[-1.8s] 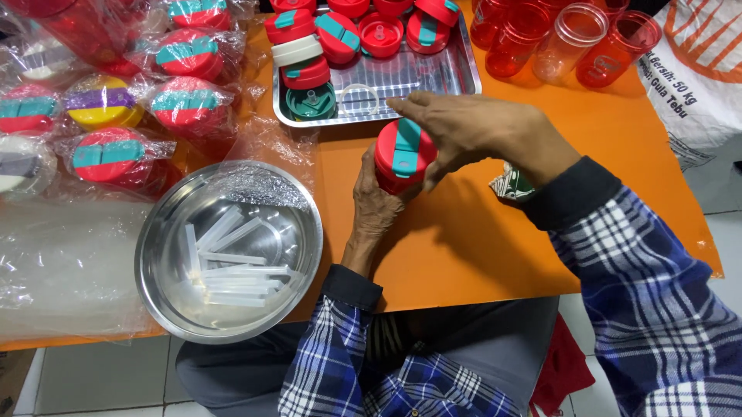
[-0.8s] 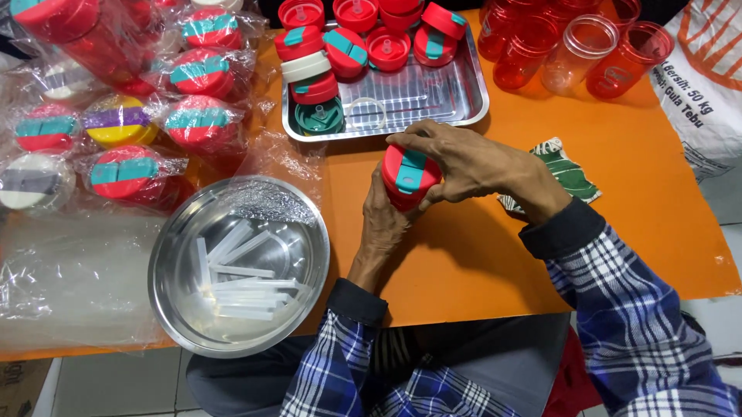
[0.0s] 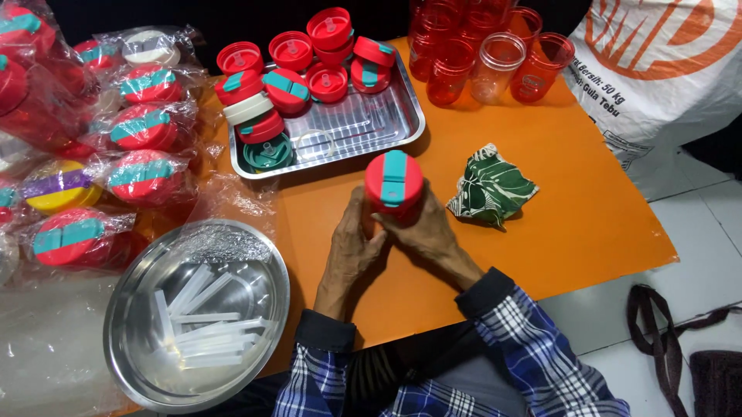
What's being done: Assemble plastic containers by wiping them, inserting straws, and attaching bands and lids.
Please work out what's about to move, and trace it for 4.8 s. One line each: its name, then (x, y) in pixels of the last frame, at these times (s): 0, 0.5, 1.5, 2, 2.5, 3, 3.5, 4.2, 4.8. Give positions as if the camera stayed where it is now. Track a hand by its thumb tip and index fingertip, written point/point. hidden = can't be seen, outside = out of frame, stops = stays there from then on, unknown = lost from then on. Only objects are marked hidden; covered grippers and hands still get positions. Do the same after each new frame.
red tumbler with red and teal lid: (394, 189) (483, 152) hidden hidden hidden (477, 147) stops
clear plastic bag: hidden hidden hidden (10, 362) outside outside outside (220, 206) (292, 212)
left hand: (388, 231)/(369, 180) (402, 242)/(391, 229) outside outside outside outside outside (142, 155)/(106, 142) (219, 159)/(217, 154)
right hand: (373, 221)/(405, 176) (440, 187)/(475, 165) (185, 362)/(174, 342) outside/(107, 365) (72, 387)/(96, 354) outside outside/(6, 109) (235, 94)/(249, 93) (318, 110)/(320, 105)

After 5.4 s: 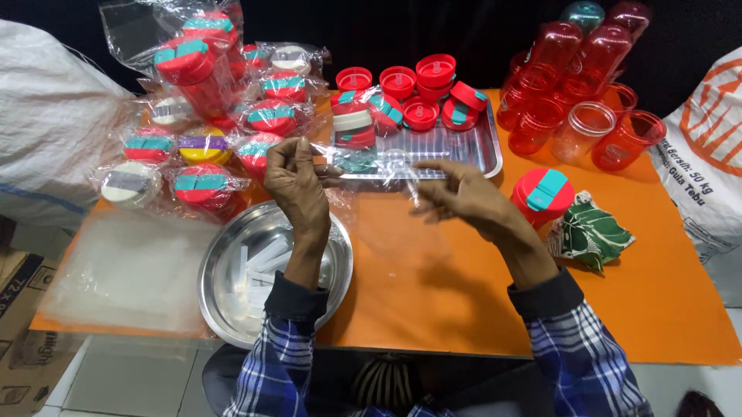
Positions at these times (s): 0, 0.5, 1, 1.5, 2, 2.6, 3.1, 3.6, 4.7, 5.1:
clear plastic bag: (377, 208) (388, 212) (426, 207) (441, 206) (425, 217) (420, 230) (421, 229) (427, 236) (444, 183) (443, 167)
left hand: (299, 139)/(304, 145) (299, 138)/(297, 142) (366, 154)/(325, 114) (399, 172)/(400, 161) (401, 174)/(394, 166) (406, 186)/(397, 182) (409, 188)/(406, 184) (412, 190)/(409, 187) (416, 177)/(409, 167) (420, 217)/(408, 195)
right hand: (418, 188)/(412, 165) (439, 196)/(435, 196) (488, 173)/(488, 142) (537, 122)/(504, 133) (446, 157)/(450, 161) (451, 151)/(440, 155) (444, 179)/(441, 181) (461, 172)/(458, 174) (472, 211)/(468, 214) (464, 220)/(466, 214)

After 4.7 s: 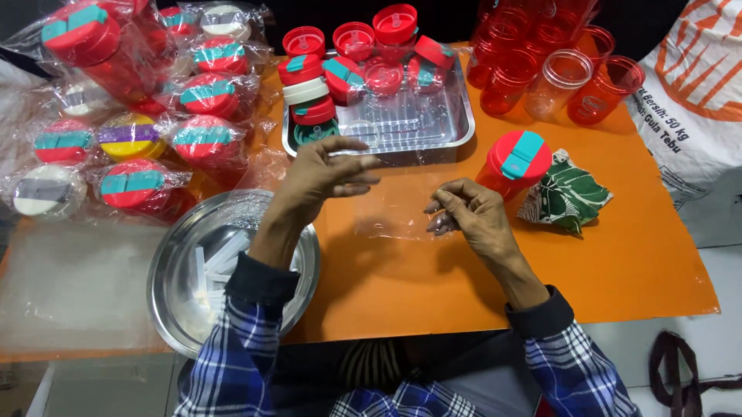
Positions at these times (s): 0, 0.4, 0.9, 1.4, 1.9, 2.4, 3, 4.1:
red tumbler with red and teal lid: (514, 166) (514, 166) (514, 166) (514, 166) (514, 166) (514, 166) (514, 166) (536, 117)
clear plastic bag: (406, 162) (403, 144) (404, 208) (415, 251) (412, 254) (402, 264) (397, 280) (402, 242)
left hand: (371, 161)/(365, 148) (380, 205)/(368, 179) (352, 193)/(340, 171) (408, 218)/(414, 194) (405, 229)/(410, 209) (398, 233)/(403, 224) (408, 232)/(405, 222) (408, 196)/(399, 194)
right hand: (438, 191)/(435, 194) (431, 201)/(433, 193) (438, 245)/(441, 232) (432, 299)/(439, 295) (422, 245)/(427, 219) (402, 269)/(407, 237) (524, 209)/(507, 164) (566, 87)/(569, 71)

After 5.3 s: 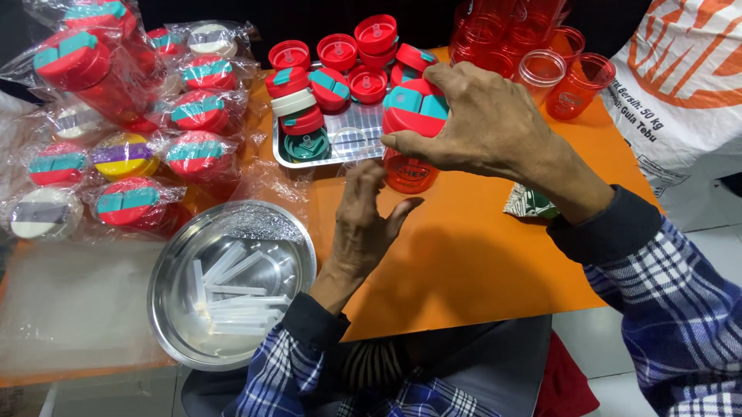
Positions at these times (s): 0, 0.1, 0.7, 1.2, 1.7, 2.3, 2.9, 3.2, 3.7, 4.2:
red tumbler with red and teal lid: (414, 133) (412, 133) (404, 131) (386, 146) (378, 150) (380, 151) (382, 142) (370, 155) (383, 153) (377, 165)
clear plastic bag: (400, 237) (400, 237) (394, 231) (391, 231) (391, 219) (391, 216) (388, 198) (387, 204) (394, 197) (392, 205)
left hand: (418, 197)/(387, 175) (411, 195)/(372, 154) (417, 196)/(332, 130) (423, 187)/(321, 128) (415, 177)/(313, 114) (418, 179)/(317, 103) (399, 199)/(348, 129) (389, 183)/(336, 113) (406, 210)/(378, 157) (400, 196)/(339, 128)
right hand: (389, 140)/(420, 75) (387, 140)/(423, 88) (380, 138)/(423, 101) (356, 169)/(408, 109) (357, 181)/(390, 105) (366, 173)/(361, 107) (352, 143)/(369, 84) (344, 172)/(342, 92) (356, 144)/(355, 98) (352, 185)/(350, 112)

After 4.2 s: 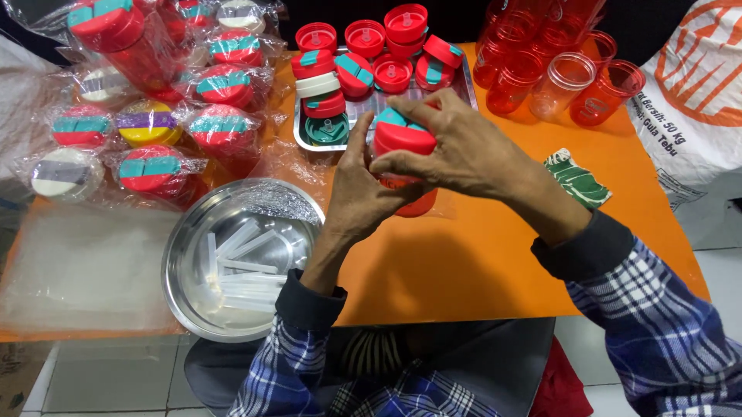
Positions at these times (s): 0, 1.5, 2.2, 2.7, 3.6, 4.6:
red tumbler with red and teal lid: (406, 153) (414, 200) (412, 204) (416, 205) (415, 206) (411, 216)
clear plastic bag: (417, 195) (385, 220) (394, 218) (398, 223) (420, 231) (419, 238)
left hand: (428, 186)/(371, 113) (406, 225)/(376, 185) (385, 207)/(385, 213) (386, 210)/(386, 214) (413, 205)/(411, 186) (403, 211)/(401, 182)
right hand: (382, 170)/(383, 97) (418, 225)/(409, 164) (410, 233)/(413, 176) (420, 230)/(410, 176) (458, 195)/(447, 185) (439, 208)/(434, 204)

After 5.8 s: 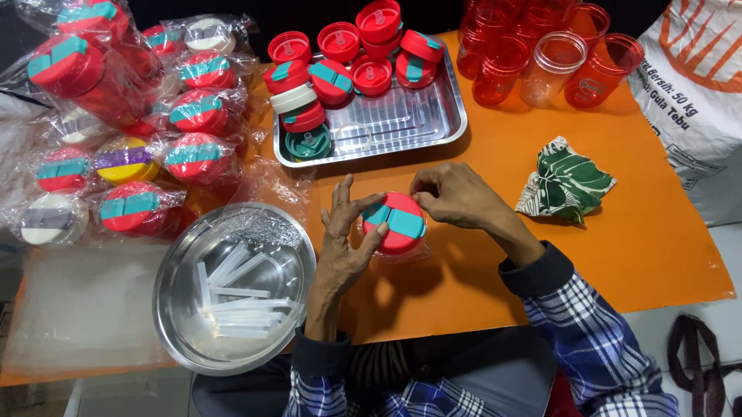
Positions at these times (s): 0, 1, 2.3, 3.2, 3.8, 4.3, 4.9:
red tumbler with red and teal lid: (393, 226) (398, 228) (390, 216) (393, 212) (395, 211) (409, 218) (406, 217)
clear plastic bag: (398, 247) (392, 245) (384, 241) (386, 236) (390, 236) (412, 244) (413, 245)
left hand: (387, 226)/(384, 195) (400, 232)/(369, 182) (360, 210)/(360, 198) (364, 214)/(363, 219) (365, 199)/(355, 192) (396, 210)/(400, 192) (423, 232)/(403, 192)
right hand: (417, 194)/(411, 198) (404, 191)/(406, 196) (388, 211)/(385, 201) (393, 230)/(387, 207) (384, 232)/(386, 210) (432, 183)/(427, 175) (435, 197)/(444, 208)

